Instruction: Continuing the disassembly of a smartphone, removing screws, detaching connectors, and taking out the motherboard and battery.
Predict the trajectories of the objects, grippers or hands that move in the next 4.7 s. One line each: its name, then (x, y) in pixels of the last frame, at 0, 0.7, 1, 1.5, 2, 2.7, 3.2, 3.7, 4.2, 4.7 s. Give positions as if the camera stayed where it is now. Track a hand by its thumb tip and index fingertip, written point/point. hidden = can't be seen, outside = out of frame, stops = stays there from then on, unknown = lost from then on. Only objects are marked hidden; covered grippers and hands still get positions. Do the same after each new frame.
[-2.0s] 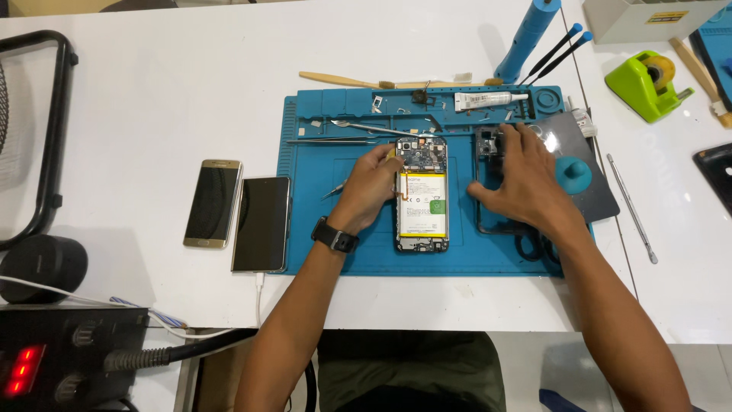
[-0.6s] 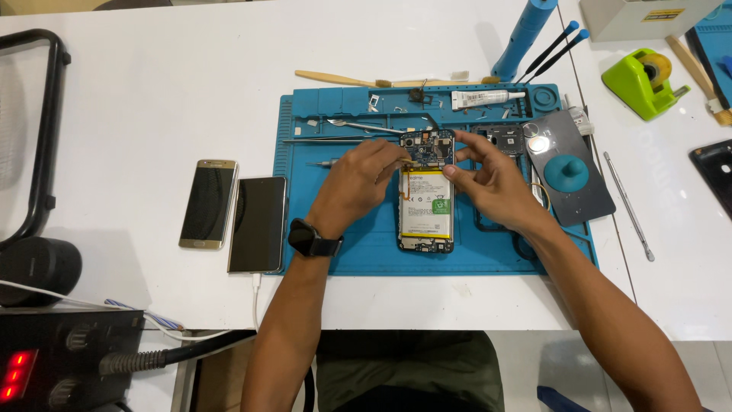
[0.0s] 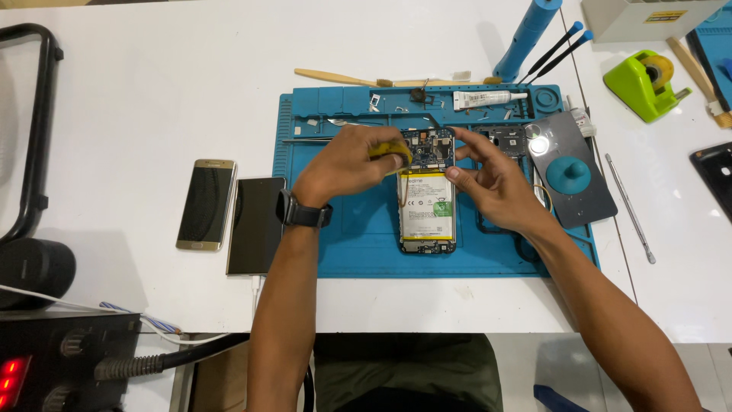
opened smartphone with exposed battery: (428, 191) (449, 182) (466, 172) (449, 184) (446, 187) (443, 183) (469, 173) (427, 205) (426, 212) (426, 212)
yellow pry card: (391, 150) (341, 151) (326, 151) (300, 152) (313, 154) stops
silver precision screwdriver: (333, 192) (333, 192) (333, 192) (333, 192) (353, 167) (371, 149) (394, 212) (363, 157) (382, 154) (378, 150)
small copper flex cable: (404, 192) (404, 237) (404, 237) (404, 237) (404, 237) (404, 237) (410, 231) (392, 157) (435, 154) (452, 147)
left hand: (399, 159)/(410, 154) (365, 155)/(379, 114) (393, 188)/(407, 171) (294, 152)/(280, 137) (314, 153)/(290, 145) (366, 157)/(369, 162) (401, 238)/(399, 229) (387, 166)/(388, 161) (412, 161)/(413, 155) (376, 153)/(378, 148)
right hand: (454, 173)/(451, 128) (474, 162)/(474, 125) (489, 150)/(494, 119) (468, 158)/(475, 130) (466, 159)/(471, 131) (463, 158)/(467, 133) (491, 147)/(502, 118) (450, 179)/(457, 151) (460, 165)/(457, 150) (463, 156)/(462, 146)

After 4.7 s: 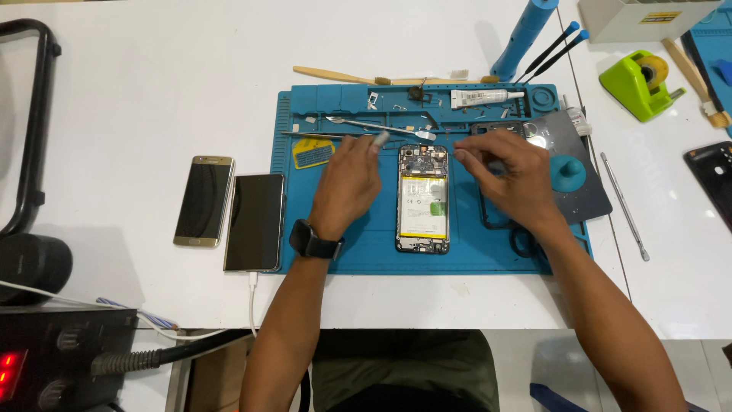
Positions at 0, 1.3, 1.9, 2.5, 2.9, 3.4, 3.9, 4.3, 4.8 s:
silver precision screwdriver: (375, 145) (348, 168) stops
black phone midframe: (501, 174) (492, 173) (467, 152) (444, 161) stops
small copper flex cable: (448, 144) (424, 155) (440, 157) (443, 157) (441, 156) (446, 158) (445, 156) (443, 155) (443, 147)
left hand: (374, 149)/(376, 145) (419, 156)/(424, 149) (435, 159)/(444, 149) (444, 166)/(453, 157) stops
right hand: (460, 153)/(458, 143) (462, 175)/(507, 121) (480, 154)/(475, 131) (464, 165)/(459, 144) (460, 169)/(455, 146) (464, 165)/(460, 143) stops

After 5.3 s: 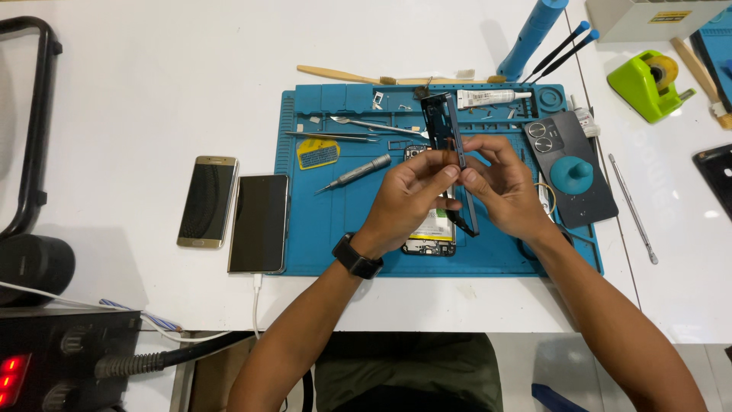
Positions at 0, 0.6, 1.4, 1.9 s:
black phone midframe: (452, 164) (452, 163) (470, 161) (474, 161)
left hand: (455, 170)/(464, 158) (447, 166)/(449, 153) (450, 168)/(449, 155) (455, 171)/(453, 159)

